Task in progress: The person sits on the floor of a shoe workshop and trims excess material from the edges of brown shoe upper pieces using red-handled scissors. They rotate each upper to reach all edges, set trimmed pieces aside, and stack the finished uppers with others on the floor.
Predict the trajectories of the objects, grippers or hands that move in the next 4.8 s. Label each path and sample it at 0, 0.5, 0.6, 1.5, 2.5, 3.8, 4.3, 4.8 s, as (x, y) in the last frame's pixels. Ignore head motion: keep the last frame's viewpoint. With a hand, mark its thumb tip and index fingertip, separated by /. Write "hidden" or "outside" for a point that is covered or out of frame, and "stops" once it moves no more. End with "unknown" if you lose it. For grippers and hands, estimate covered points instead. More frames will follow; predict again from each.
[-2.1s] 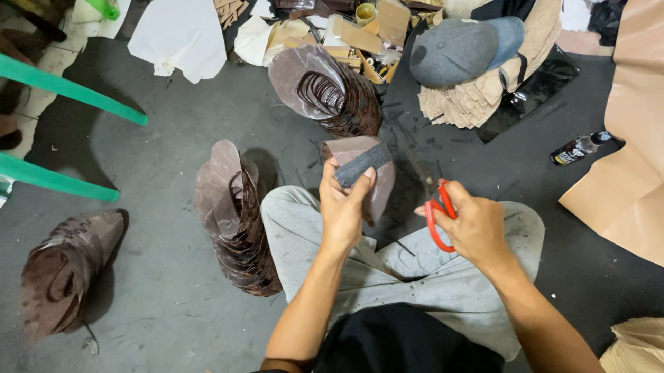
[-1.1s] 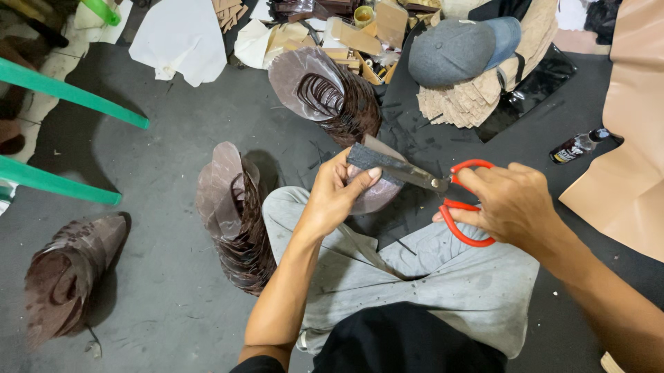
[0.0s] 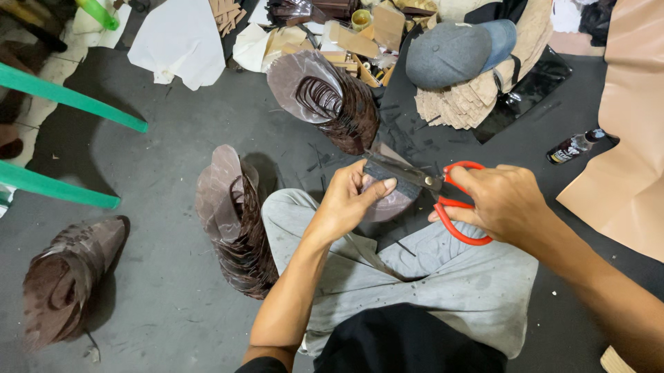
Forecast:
red-handled scissors: (433, 183) (464, 132) (463, 130) (438, 164) (455, 162) (439, 175) (438, 177) (460, 142)
brown shoe upper with dark strip: (390, 186) (396, 163) (405, 177) (396, 188) (363, 186) (373, 198) (378, 203) (394, 194)
left hand: (392, 184)/(393, 176) (400, 182)/(403, 178) (379, 180)/(376, 188) (406, 210)/(400, 171) (357, 164)/(350, 151) (372, 176)/(351, 123) (378, 179)/(350, 121) (389, 179)/(359, 124)
right hand: (438, 219)/(460, 181) (430, 178)/(440, 159) (438, 177)/(443, 158) (411, 194)/(428, 174) (459, 199)/(475, 149) (452, 208)/(471, 166) (451, 211)/(471, 169) (440, 169)/(446, 168)

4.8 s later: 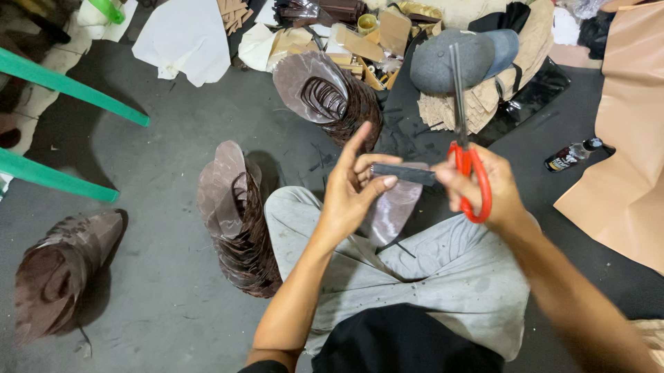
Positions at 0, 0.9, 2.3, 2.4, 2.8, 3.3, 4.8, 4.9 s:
red-handled scissors: (463, 145) (448, 192) (453, 203) (451, 202) (448, 198) (446, 198) (461, 164) (446, 173)
brown shoe upper with dark strip: (396, 195) (364, 175) (376, 226) (378, 228) (378, 227) (379, 226) (362, 154) (358, 150)
left hand: (392, 180)/(364, 124) (368, 195)/(366, 182) (379, 193)/(378, 189) (381, 193)/(380, 188) (380, 190)/(382, 181) (380, 189)/(378, 189) (358, 164)/(358, 162) (353, 161)/(356, 160)
right hand: (443, 171)/(449, 170) (422, 209)/(436, 205) (460, 233)/(477, 192) (460, 230)/(476, 191) (451, 231)/(473, 188) (454, 230)/(475, 193) (438, 169)/(453, 172) (420, 173)/(436, 181)

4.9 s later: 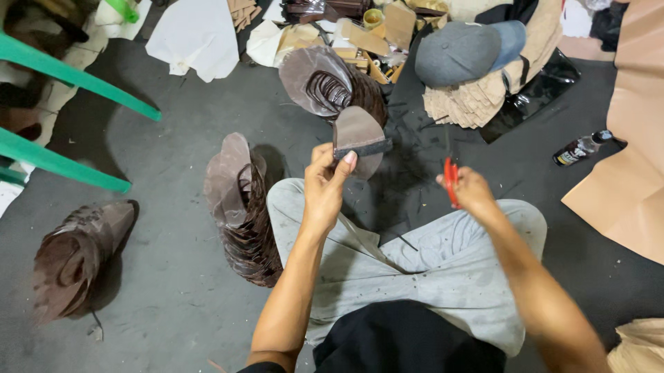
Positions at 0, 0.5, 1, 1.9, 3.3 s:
red-handled scissors: (449, 166) (414, 198) stops
brown shoe upper with dark strip: (360, 141) (375, 169) (409, 165) (397, 162) (328, 68)
left hand: (355, 152)/(358, 152) (366, 166)/(373, 160) (367, 187)/(383, 183) (339, 177)/(340, 152) (254, 272)/(234, 281)
right hand: (423, 166)/(440, 174) (415, 148)/(389, 164) (391, 195)/(395, 181) (431, 145)/(434, 142) (281, 126)/(287, 133)

